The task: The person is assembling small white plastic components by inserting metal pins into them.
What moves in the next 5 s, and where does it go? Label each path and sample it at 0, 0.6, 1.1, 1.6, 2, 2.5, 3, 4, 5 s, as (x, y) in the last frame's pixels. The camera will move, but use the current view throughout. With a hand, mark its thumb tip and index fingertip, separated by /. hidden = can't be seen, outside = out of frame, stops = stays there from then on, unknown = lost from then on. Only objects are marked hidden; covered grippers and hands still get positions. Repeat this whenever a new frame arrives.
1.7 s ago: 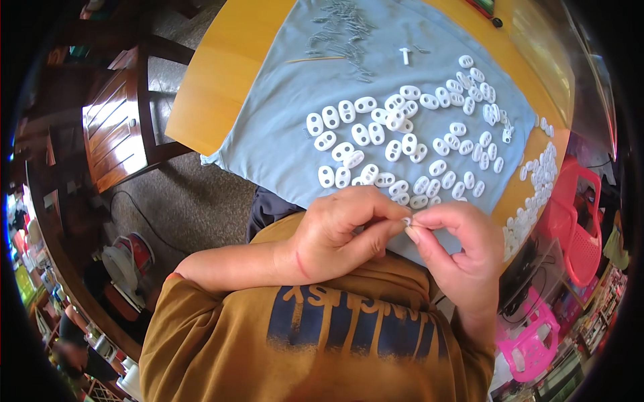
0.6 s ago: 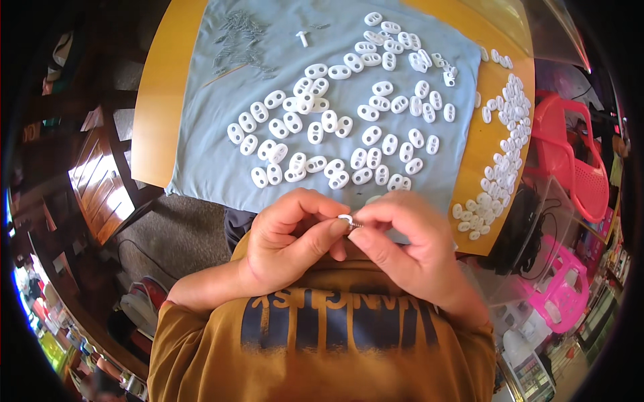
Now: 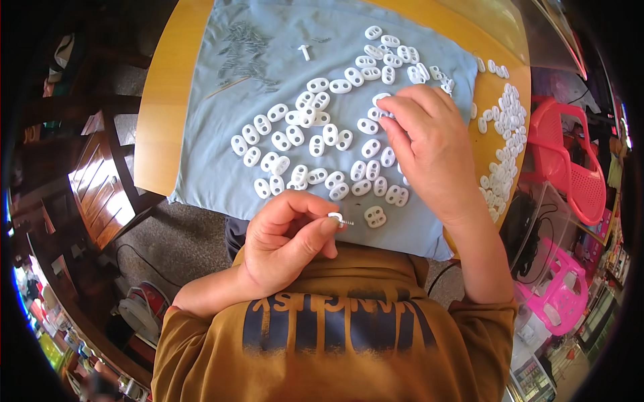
small white plastic insert: (335, 217) (337, 193) (365, 205) (362, 206) (362, 215) (361, 214) (359, 204) (353, 217) (350, 222)
small metal spring: (348, 223) (351, 203) (380, 210) (378, 212) (372, 213) (370, 215) hidden hidden hidden
white oval two-hole plastic shell: (377, 115) (400, 150) (394, 207) (398, 200) (388, 208) (381, 210) (375, 209) (366, 212) (356, 216)
left hand: (325, 225)/(328, 211) (326, 208)/(335, 186) (355, 213)/(367, 192) (348, 216)/(355, 192) (341, 221)/(352, 206) (347, 227)/(358, 222) (345, 226)/(364, 217) (349, 232)/(350, 197) (351, 236)/(348, 194)
right hand: (394, 122)/(391, 111) (401, 158)/(396, 131) (409, 208)/(389, 180) (410, 204)/(392, 174) (402, 206)/(377, 184) (389, 215)/(374, 189) (386, 215)/(370, 185) (377, 218)/(366, 191) (370, 218)/(365, 202)

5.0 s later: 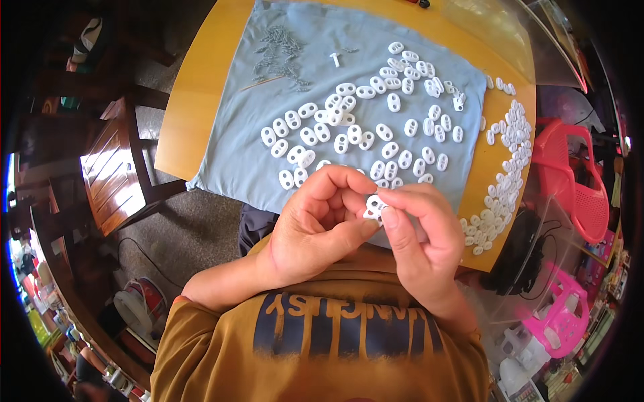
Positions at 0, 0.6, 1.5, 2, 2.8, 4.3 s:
small white plastic insert: (371, 213) (385, 218) (388, 217) hidden hidden hidden
white oval two-hole plastic shell: (377, 206) (393, 211) (395, 212) (396, 201) (368, 132) hidden
left hand: (370, 228)/(370, 187) (371, 226)/(384, 189) (375, 227)/(388, 193) (380, 218)/(393, 189) (349, 131)/(360, 113) (400, 68)/(397, 62)
right hand: (389, 211)/(387, 194) (392, 230)/(398, 196) (393, 230)/(397, 198) (397, 215)/(399, 188) (405, 206)/(426, 163) (373, 217)/(380, 194)

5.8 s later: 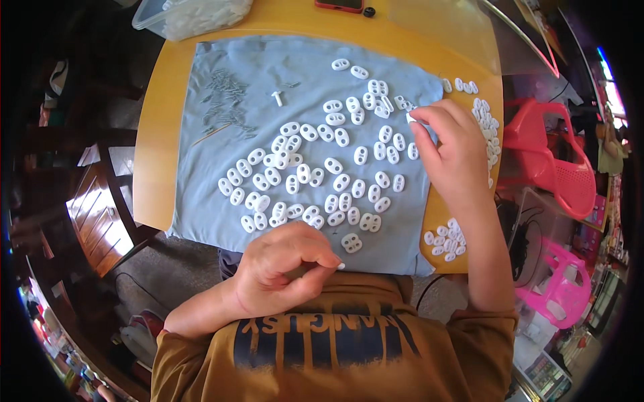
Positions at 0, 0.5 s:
small white plastic insert: (341, 266) (328, 266)

